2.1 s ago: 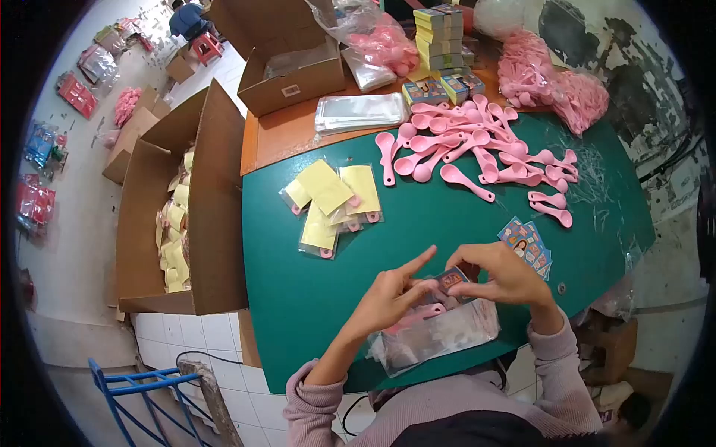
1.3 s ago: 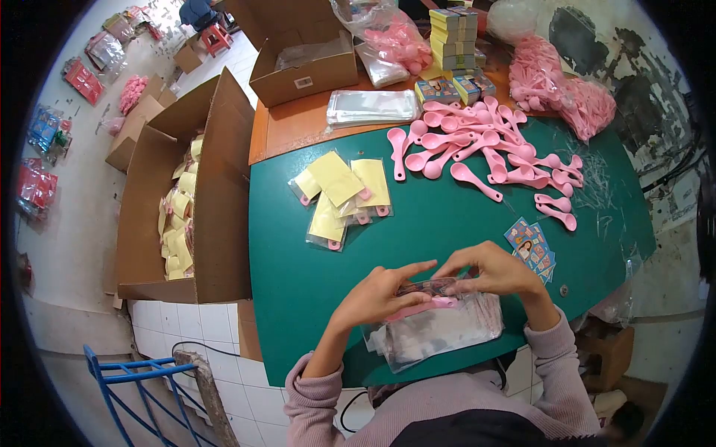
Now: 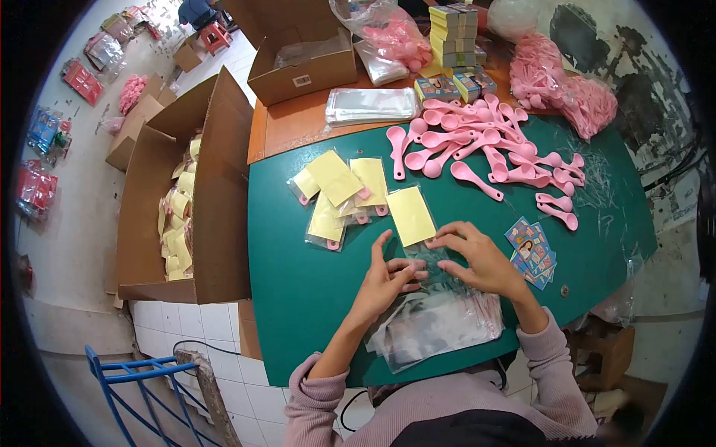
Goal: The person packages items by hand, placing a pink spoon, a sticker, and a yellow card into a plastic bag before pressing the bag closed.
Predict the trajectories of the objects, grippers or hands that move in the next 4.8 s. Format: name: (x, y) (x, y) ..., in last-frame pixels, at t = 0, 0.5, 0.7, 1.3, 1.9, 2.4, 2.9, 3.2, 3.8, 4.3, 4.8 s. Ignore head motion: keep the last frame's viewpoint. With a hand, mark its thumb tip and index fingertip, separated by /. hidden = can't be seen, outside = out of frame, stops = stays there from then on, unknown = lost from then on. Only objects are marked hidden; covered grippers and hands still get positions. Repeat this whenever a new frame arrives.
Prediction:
clear plastic bag: (414, 226) (414, 227) (414, 227) (412, 226) (414, 225) (415, 226) (414, 226) (408, 227) (357, 183) (378, 179) (378, 179)
pink plastic spoon: (428, 241) (428, 242) (430, 244) (425, 244) (428, 243) (434, 246) (433, 246) (428, 248) (386, 206) (406, 189) (406, 189)
picture card with yellow back: (411, 216) (411, 217) (411, 218) (410, 215) (411, 216) (414, 223) (413, 223) (407, 224) (355, 181) (375, 176) (375, 176)
pink plastic spoon: (475, 180) (475, 180) (475, 180) (475, 180) (475, 180) (475, 180) (475, 180) (475, 180) (470, 199) (481, 228) (467, 242)
left hand: (411, 263)/(392, 235) (404, 268)/(368, 231) (407, 268)/(373, 228) (405, 261)/(401, 247) (404, 263)/(402, 250) (413, 265)/(405, 260) (408, 256)/(399, 251) (406, 257)/(398, 228) (438, 303)/(439, 280) (434, 288)/(432, 276) (427, 281)/(423, 270)
right hand: (442, 271)/(432, 246) (422, 290)/(422, 275) (421, 288)/(422, 277) (562, 192)/(563, 193) (438, 258)/(439, 247) (443, 250)/(444, 247) (443, 244)/(444, 241) (450, 235)/(444, 216) (488, 213)/(488, 201) (495, 208)/(496, 196) (482, 219)/(488, 212)

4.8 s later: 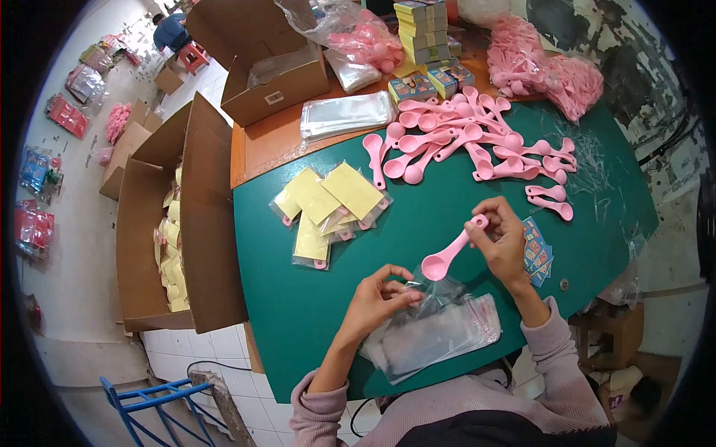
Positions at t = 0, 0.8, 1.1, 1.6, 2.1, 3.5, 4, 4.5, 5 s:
pink plastic spoon: (453, 249) (406, 324) (392, 320) (396, 321) (400, 321) (420, 280) (435, 233) (441, 237) (438, 245)
clear plastic bag: (414, 311) (411, 309) (407, 297) (414, 299) (410, 308) (422, 270) (430, 228) (425, 222) (422, 225)
picture card with yellow back: hidden (526, 244) (521, 243) (518, 247) (445, 295) (415, 264) (418, 213) stops
left hand: (415, 293)/(410, 281) (406, 279)/(428, 282) (389, 270)/(415, 275) (402, 275)/(424, 281) (408, 287)/(421, 289) (392, 290)/(387, 253) (394, 264)/(391, 248) (406, 277)/(390, 249) (402, 271)/(391, 248)
right hand: (466, 226)/(472, 217) (446, 312)/(426, 292) (521, 250)/(533, 226) (536, 255)/(536, 243) (468, 274)/(461, 262) (437, 266)/(435, 256) (446, 235)/(452, 219) (435, 288)/(430, 273) (424, 290)/(427, 278)

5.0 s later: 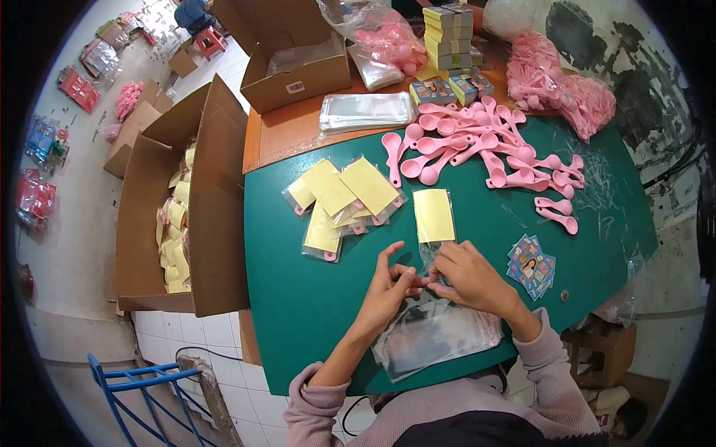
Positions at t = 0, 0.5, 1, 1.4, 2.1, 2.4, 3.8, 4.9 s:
pink plastic spoon: (450, 246) (446, 254) (443, 262) (446, 255) (454, 262) (454, 264) (382, 233) (382, 233)
clear plastic bag: (435, 226) (431, 234) (432, 241) (434, 237) (436, 236) (432, 238) (361, 209) (361, 209)
picture card with yellow back: (434, 216) (431, 225) (430, 230) (432, 227) (435, 230) (432, 234) (360, 206) (360, 206)
pink plastic spoon: hidden hidden hidden hidden hidden hidden (482, 181) (452, 237)
clear plastic bag: hidden hidden hidden hidden hidden hidden (430, 303) (406, 313)
left hand: (414, 269)/(403, 246) (421, 272)/(402, 234) (420, 278)/(425, 264) (418, 279)/(422, 264) (436, 278)/(428, 269) (432, 278)/(425, 274) (428, 288)/(425, 256) (422, 279)/(427, 276)
right hand: (434, 289)/(438, 278) (429, 302)/(435, 295) (596, 166)/(594, 156) (446, 276)/(450, 259) (460, 262)/(459, 260) (459, 258)/(463, 257) (488, 195)/(486, 185) (474, 223)/(475, 209)

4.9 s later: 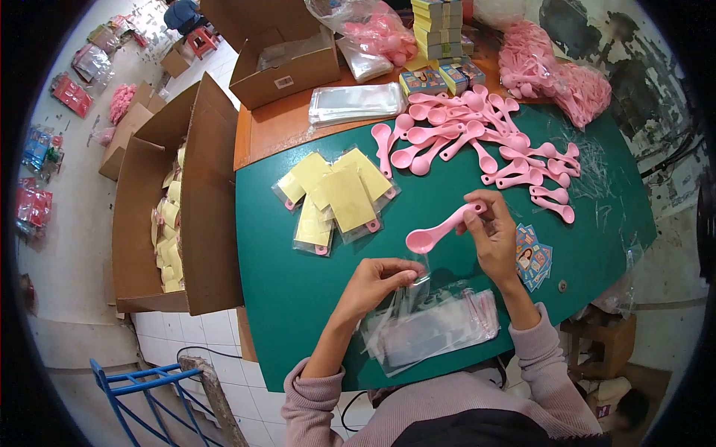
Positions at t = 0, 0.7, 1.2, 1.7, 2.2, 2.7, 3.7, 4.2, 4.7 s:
pink plastic spoon: (443, 228) (442, 241) (442, 240) (440, 247) (430, 254) (397, 289) (398, 290) (403, 298) (411, 279)
clear plastic bag: (398, 306) (393, 295) (388, 289) (394, 296) (407, 285) (403, 282) (410, 276) (416, 285) (416, 274)
picture card with yellow back: (528, 257) (528, 257) (528, 257) (528, 257) (528, 257) (528, 257) (471, 252) (446, 269) (418, 268)
left hand: (414, 271)/(419, 268) (411, 280)/(408, 257) (401, 265)/(395, 242) (406, 271)/(405, 247) (410, 264)/(413, 245) (410, 246)/(428, 251) (425, 252)/(434, 255) (434, 268)/(439, 241) (391, 289)/(393, 247)
right hand: (466, 213)/(466, 198) (459, 220)/(458, 205) (462, 221)/(463, 206) (457, 226)/(457, 208) (441, 234)/(449, 211) (455, 294)/(418, 278) (483, 239)/(476, 221) (461, 269)/(461, 257) (449, 260)/(448, 252)

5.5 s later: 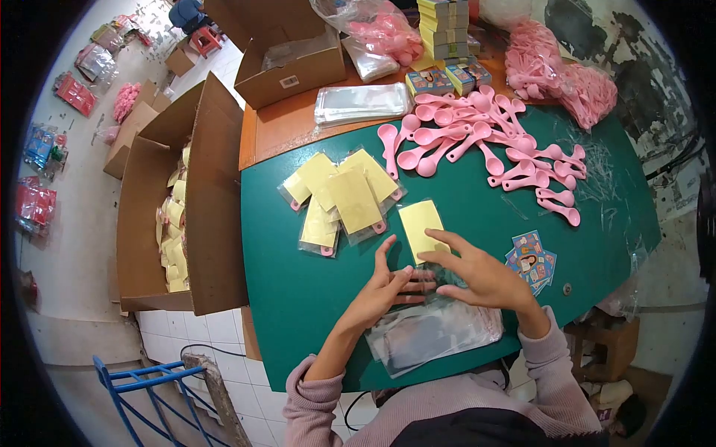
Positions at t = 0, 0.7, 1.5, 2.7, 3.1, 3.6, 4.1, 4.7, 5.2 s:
clear plastic bag: (377, 178) (377, 178) (377, 178) (377, 178) (377, 178) (377, 178) (377, 178) (365, 161) (338, 138)
picture card with yellow back: (375, 175) (375, 175) (375, 175) (375, 175) (375, 175) (375, 175) (375, 175) (363, 158) (337, 135)
clear plastic bag: (357, 203) (357, 203) (357, 203) (357, 203) (357, 203) (357, 203) (357, 203) (343, 173) (317, 152)
picture card with yellow back: (355, 200) (355, 200) (355, 200) (355, 200) (355, 200) (355, 200) (355, 200) (342, 172) hidden
pink plastic spoon: (426, 270) (433, 259) (435, 268) (436, 259) (438, 255) (442, 250) (441, 252) (378, 208) (330, 177)
clear plastic bag: (426, 240) (421, 238) (420, 246) (423, 236) (422, 232) (419, 226) (420, 227) (347, 173) (318, 151)
picture card with yellow back: (424, 230) (419, 227) (418, 237) (420, 227) (419, 225) (417, 224) (418, 225) (348, 169) (317, 148)
pink plastic spoon: (527, 181) (527, 181) (527, 181) (527, 181) (527, 181) (527, 181) (527, 181) (522, 183) (506, 198)
pile of yellow packets: (327, 200) (327, 200) (327, 200) (327, 200) (327, 200) (327, 200) (327, 200) (322, 185) (295, 156)
left hand: (409, 265)/(395, 238) (411, 285)/(385, 237) (408, 274)/(406, 250) (407, 266)/(409, 261) (417, 281)/(413, 271) (414, 272)/(404, 268) (414, 272)/(411, 249) (379, 221)/(369, 185) (420, 257)/(410, 231)
right hand: (443, 290)/(427, 258) (425, 307)/(427, 294) (426, 316)/(430, 307) (441, 277)/(439, 259) (449, 270)/(449, 260) (449, 249)/(454, 248) (445, 255)/(440, 233) (515, 193)/(513, 180) (496, 202)/(489, 184)

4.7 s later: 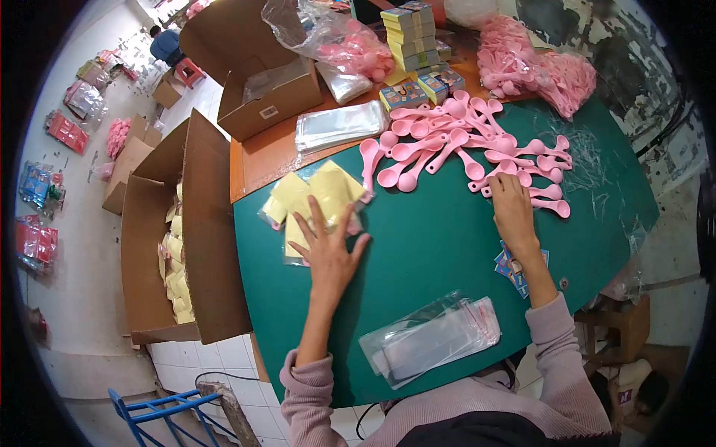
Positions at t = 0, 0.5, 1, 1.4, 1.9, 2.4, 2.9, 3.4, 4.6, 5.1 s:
clear plastic bag: (345, 184) (315, 165) stops
picture card with yellow back: (342, 182) (314, 163) stops
clear plastic bag: (324, 199) (296, 181) stops
pink plastic spoon: (360, 230) (312, 203) stops
clear plastic bag: (328, 199) (299, 180) stops
picture card with yellow back: (328, 196) (297, 177) stops
pink plastic spoon: (505, 184) (489, 203) (442, 251) (444, 263) (432, 262) (420, 287) (390, 308) (393, 311) (396, 312) (409, 317)
clear plastic bag: hidden hidden (413, 307) (402, 301) (406, 307) (410, 305) (402, 295) (413, 295) (406, 302) (417, 305)
picture card with yellow back: (521, 262) (521, 262) (521, 262) (521, 262) (521, 262) (521, 262) (513, 260) (504, 257) (443, 276) (432, 290)
pile of yellow packets: (307, 212) (278, 187) stops
left hand: (366, 240)/(351, 207) (406, 272)/(394, 248) (418, 296)/(410, 276) (396, 279)/(388, 274) (405, 285)/(402, 269) (408, 281)/(417, 265) (391, 271)/(414, 269) (405, 279)/(423, 280) (411, 289)/(419, 288) (413, 296)/(404, 256)
right hand: (497, 196)/(493, 184) (478, 207)/(469, 191) (457, 230)/(458, 216) (450, 244)/(446, 238) (450, 242)/(452, 229) (430, 266)/(434, 245) (475, 265)/(471, 239) (517, 250)/(517, 236) (460, 268)/(447, 255) (431, 294)/(422, 282)

